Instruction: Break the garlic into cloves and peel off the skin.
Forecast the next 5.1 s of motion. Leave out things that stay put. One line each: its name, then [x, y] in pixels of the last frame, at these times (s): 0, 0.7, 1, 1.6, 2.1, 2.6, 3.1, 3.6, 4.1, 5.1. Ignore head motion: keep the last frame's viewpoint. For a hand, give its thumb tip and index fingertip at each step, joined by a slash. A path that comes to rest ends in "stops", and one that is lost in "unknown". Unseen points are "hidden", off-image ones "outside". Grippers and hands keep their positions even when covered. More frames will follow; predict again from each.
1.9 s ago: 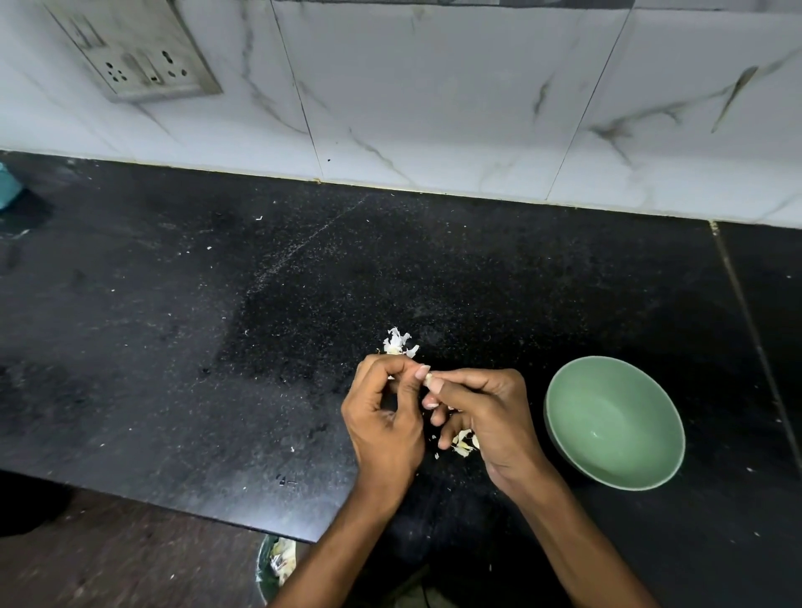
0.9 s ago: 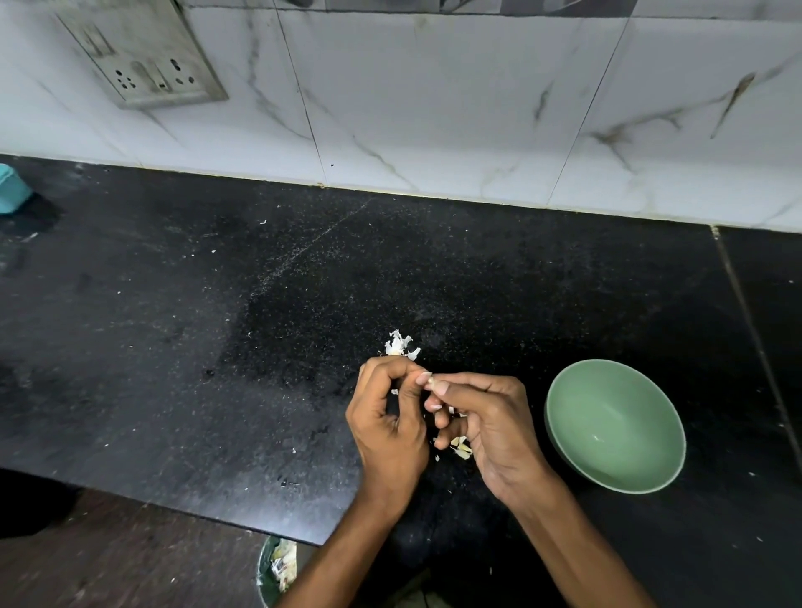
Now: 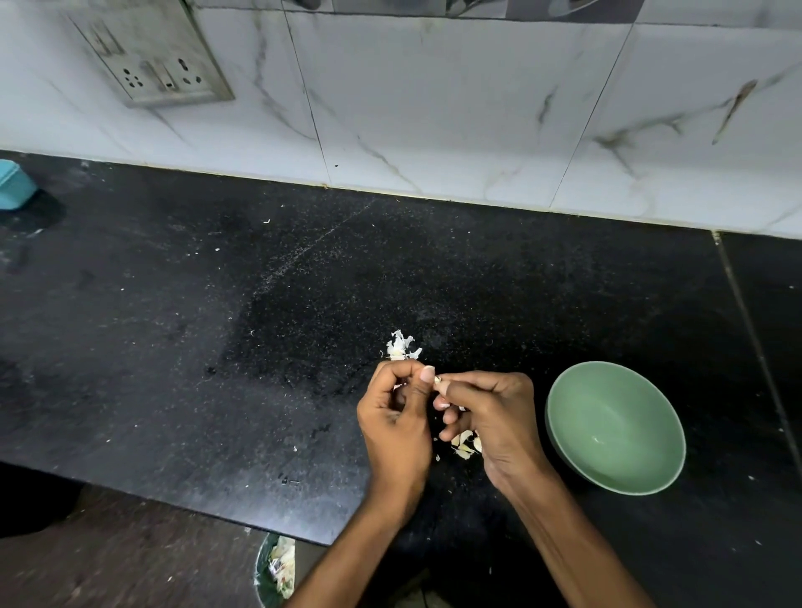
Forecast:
small garlic clove: [436, 380] [433, 379] [423, 392] [422, 396] [422, 395] [424, 394] [426, 382] [423, 389] [427, 397] [438, 388]
left hand: [424, 364]/[428, 373] [438, 380]/[448, 385] [431, 396]/[434, 400] [424, 386]/[424, 397] [424, 379]/[421, 403] [423, 375]/[420, 396] [423, 372]/[432, 382] [419, 383]/[428, 388] [435, 412]/[448, 407] [437, 392]/[445, 386]
right hand: [436, 383]/[432, 382] [446, 385]/[438, 383] [446, 380]/[435, 379] [432, 391]/[428, 394] [432, 390]/[425, 393] [432, 389]/[426, 391] [440, 376]/[436, 378] [432, 394]/[431, 388] [426, 403]/[430, 401] [438, 384]/[444, 389]

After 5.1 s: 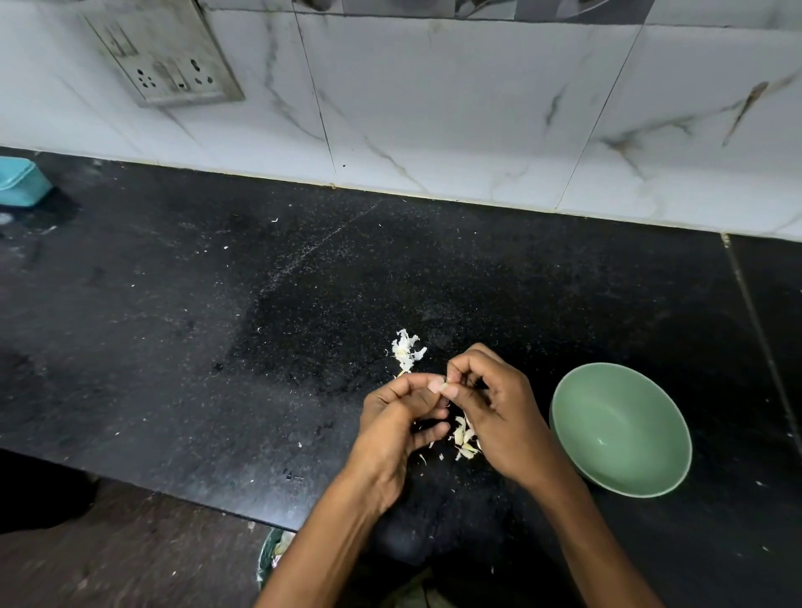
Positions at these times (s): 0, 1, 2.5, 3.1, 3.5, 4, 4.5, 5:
left hand: [441, 391]/[450, 385] [422, 372]/[430, 376] [431, 379]/[438, 381] [431, 381]/[438, 376] [436, 388]/[442, 383] [432, 383]/[435, 387] [437, 383]/[438, 385] [437, 391]/[443, 383]

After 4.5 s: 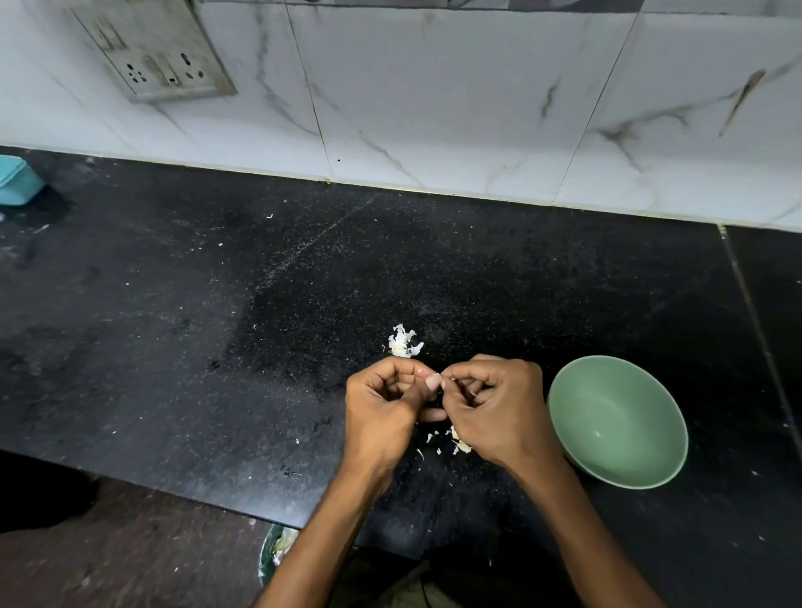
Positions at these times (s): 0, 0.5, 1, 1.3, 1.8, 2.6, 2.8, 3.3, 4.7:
small garlic clove: [441, 380] [440, 383] [426, 384] [416, 386] [410, 386] [428, 393] [478, 399] [596, 414] [608, 447]
left hand: [433, 378]/[434, 379] [433, 386]/[439, 378] [422, 386]/[426, 377] [416, 389]/[415, 381] [413, 394]/[408, 384] [425, 400]/[416, 390] [443, 414]/[435, 401] [465, 432]/[459, 421] [453, 410]/[450, 394]
right hand: [442, 381]/[436, 380] [446, 381]/[442, 381] [449, 362]/[444, 381] [415, 349]/[422, 346] [426, 350]/[424, 353] [431, 386]/[431, 393] [468, 384]/[480, 396] [597, 408]/[583, 406] [466, 393]/[464, 393]

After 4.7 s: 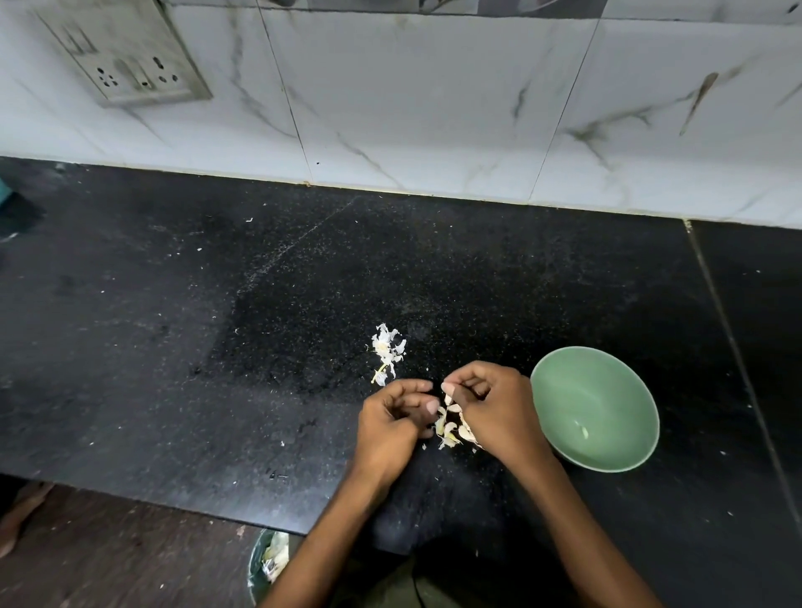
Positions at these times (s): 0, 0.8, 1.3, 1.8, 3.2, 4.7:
small garlic clove: [449, 399] [440, 386] [440, 386] [433, 376] [438, 349] [442, 339]
left hand: [436, 405]/[433, 389] [439, 377]/[449, 387] [442, 387]/[446, 387] [430, 390]/[439, 373] [427, 342]/[431, 340] [422, 335]/[418, 323]
right hand: [448, 387]/[447, 387] [432, 393]/[448, 366] [431, 392]/[451, 375] [455, 372]/[464, 369] [444, 347]/[436, 348] [453, 340]/[447, 337]

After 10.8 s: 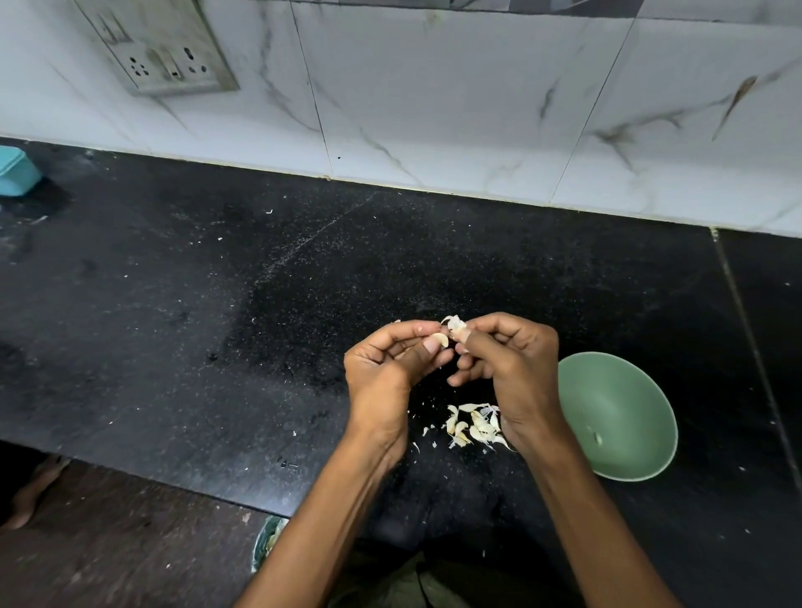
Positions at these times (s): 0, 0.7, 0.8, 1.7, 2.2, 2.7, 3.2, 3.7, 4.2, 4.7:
small garlic clove: [441, 338] [410, 338] [410, 339] [417, 344] [422, 357] [425, 350] [421, 346] [409, 342] stops
left hand: [439, 345]/[439, 331] [406, 342]/[405, 332] [405, 342]/[403, 333] [409, 343]/[407, 333] [415, 354]/[420, 348] [418, 350]/[422, 341] [423, 360]/[418, 342] [411, 355]/[411, 335] [408, 350]/[405, 334] [406, 345]/[400, 332]
right hand: [460, 334]/[457, 339] [423, 329]/[415, 315] [419, 333]/[413, 310] [418, 345]/[419, 349] [423, 360]/[430, 365] [439, 347]/[437, 352] [437, 345]/[434, 349] [439, 325]/[433, 344] [416, 327]/[408, 306] [419, 339]/[412, 342]

